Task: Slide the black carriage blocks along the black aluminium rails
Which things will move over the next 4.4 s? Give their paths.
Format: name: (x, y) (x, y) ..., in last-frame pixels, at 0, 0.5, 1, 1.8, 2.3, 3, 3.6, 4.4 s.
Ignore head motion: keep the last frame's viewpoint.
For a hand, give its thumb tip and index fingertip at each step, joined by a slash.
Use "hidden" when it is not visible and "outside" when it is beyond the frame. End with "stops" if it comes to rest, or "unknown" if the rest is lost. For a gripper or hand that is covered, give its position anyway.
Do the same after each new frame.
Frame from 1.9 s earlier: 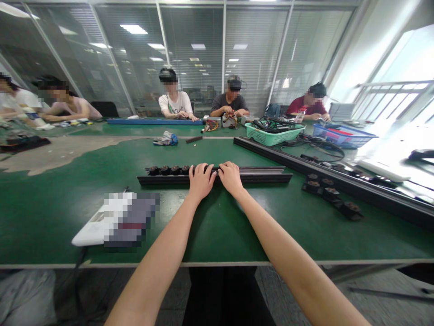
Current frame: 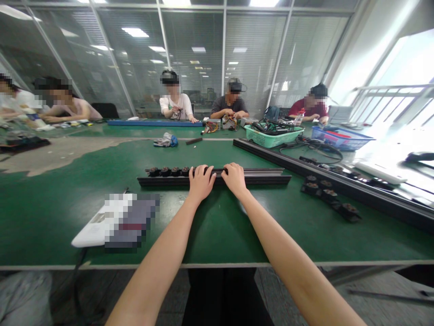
black carriage block: (230, 170) (231, 170) (232, 170) (233, 170) (233, 169) (234, 170) (237, 169) (241, 169)
right hand: (225, 171)/(223, 170) (226, 171)/(224, 170) (227, 171)/(225, 170) (228, 170)/(227, 171) (228, 170)/(226, 171) (230, 169)/(228, 171) (234, 169)/(231, 171) (238, 169)/(235, 170)

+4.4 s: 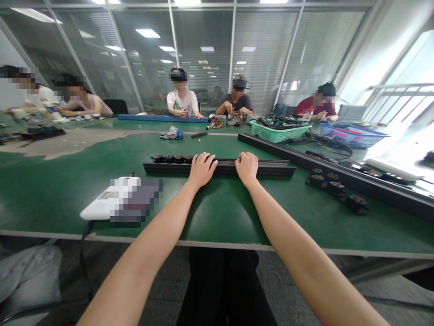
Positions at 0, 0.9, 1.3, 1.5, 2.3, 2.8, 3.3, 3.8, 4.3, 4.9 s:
black carriage block: (243, 159) (247, 159) (247, 160) (248, 159) (251, 160) (253, 160) (258, 160) stops
right hand: (240, 159)/(238, 160) (244, 159)/(241, 156) (245, 159)/(242, 159) (245, 159)/(243, 159) (248, 160)/(247, 160) (250, 159)/(248, 159) (254, 159)/(252, 160) stops

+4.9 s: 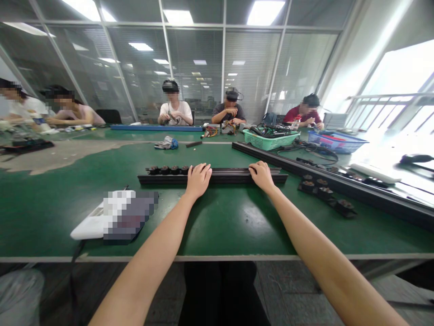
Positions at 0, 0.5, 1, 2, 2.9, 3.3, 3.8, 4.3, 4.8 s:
black carriage block: (256, 169) (258, 170) (259, 169) (262, 169) (265, 169) (267, 169) (268, 169) stops
right hand: (252, 169)/(249, 168) (253, 169)/(249, 167) (254, 169)/(248, 168) (258, 169)/(252, 167) (262, 169)/(256, 167) (262, 169)/(257, 167) (264, 169)/(258, 168) (265, 169)/(260, 168) (268, 170)/(263, 167)

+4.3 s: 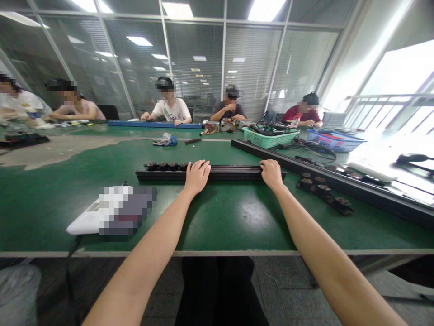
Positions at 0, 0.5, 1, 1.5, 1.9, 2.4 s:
right hand: (264, 167)/(258, 165) (266, 167)/(261, 165) (269, 167)/(264, 165) (270, 167)/(265, 164) (271, 168)/(266, 164) (274, 168)/(268, 164)

